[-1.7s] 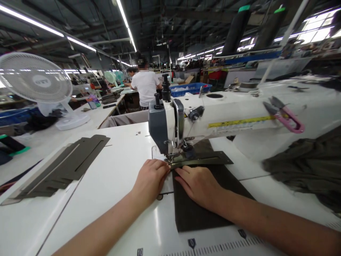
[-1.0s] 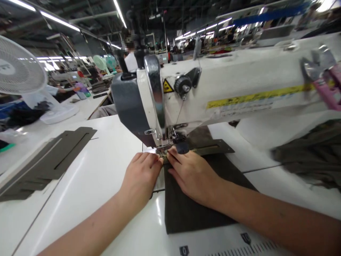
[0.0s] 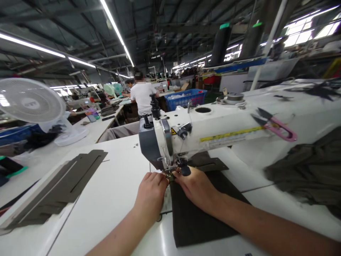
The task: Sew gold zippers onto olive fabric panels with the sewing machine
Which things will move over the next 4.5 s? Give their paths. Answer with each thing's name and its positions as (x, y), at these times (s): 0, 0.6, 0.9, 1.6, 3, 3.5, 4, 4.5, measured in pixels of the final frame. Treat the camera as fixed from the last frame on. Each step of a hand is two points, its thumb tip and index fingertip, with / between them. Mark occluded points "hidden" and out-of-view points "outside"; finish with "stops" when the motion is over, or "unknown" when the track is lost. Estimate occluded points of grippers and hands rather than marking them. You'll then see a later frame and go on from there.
olive fabric panel with gold zipper: (204, 199) (204, 199) (204, 193) (182, 246) (200, 220) (208, 207) (204, 218) (208, 223)
left hand: (165, 184)/(168, 184) (164, 184)/(165, 187) (162, 185)/(167, 185) (171, 219)/(179, 205) (175, 188)/(179, 191) (167, 190)/(170, 193) (167, 207)/(175, 199) (168, 209)/(173, 203)
right hand: (177, 179)/(173, 179) (176, 180)/(171, 181) (190, 178)/(188, 167) (203, 236)/(210, 252) outside/(137, 253) (169, 209)/(168, 190) (191, 172)/(188, 168) (201, 164)/(204, 167)

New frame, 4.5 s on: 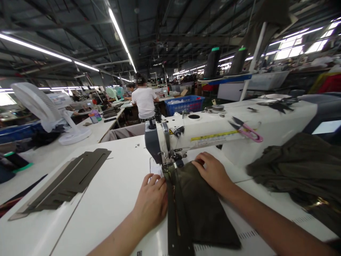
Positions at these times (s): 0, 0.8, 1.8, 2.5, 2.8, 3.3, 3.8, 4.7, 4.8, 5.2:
olive fabric panel with gold zipper: (197, 206) (193, 203) (193, 203) (189, 190) (192, 191) (191, 187) (189, 177) (185, 175) stops
left hand: (165, 196)/(170, 191) (163, 193)/(173, 185) (163, 192)/(173, 185) (165, 201)/(174, 194) (167, 206)/(175, 199) (167, 202)/(176, 195) (164, 189)/(173, 184) (159, 187)/(169, 183) stops
right hand: (194, 160)/(196, 163) (174, 186)/(169, 173) (170, 187)/(170, 173) (181, 217)/(176, 204) (182, 223)/(173, 206) (182, 213)/(170, 206) (177, 196)/(168, 192) (172, 173)/(175, 174) (171, 172)/(174, 172) (172, 173)/(172, 171)

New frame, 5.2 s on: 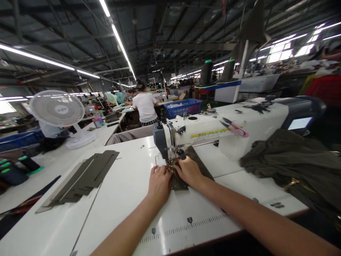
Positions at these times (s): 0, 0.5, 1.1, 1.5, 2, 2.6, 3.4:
olive fabric panel with gold zipper: (188, 168) (191, 168) (191, 164) (187, 162) (190, 165) (188, 162) (186, 161)
left hand: (168, 179)/(174, 176) (173, 181)/(178, 178) (170, 177)/(175, 174) (172, 176)/(170, 175) (172, 179)/(174, 181) (171, 173)/(174, 172) (173, 170)/(173, 173)
right hand: (177, 168)/(177, 167) (182, 189)/(175, 180) (180, 182)/(173, 172) (177, 167)/(181, 174) (182, 180)/(177, 177) (178, 175)/(175, 169) (178, 171)/(175, 171)

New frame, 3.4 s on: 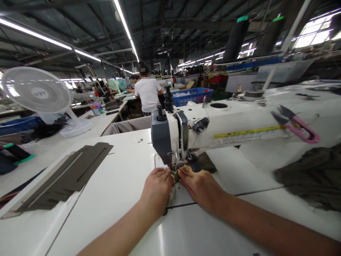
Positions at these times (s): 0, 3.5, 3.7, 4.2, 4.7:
olive fabric panel with gold zipper: (194, 166) (211, 196) (214, 194) (214, 195) (213, 192)
left hand: (175, 178)/(175, 181) (170, 184)/(174, 180) (172, 186)/(176, 185) (174, 184)/(178, 183) (174, 179)/(177, 181)

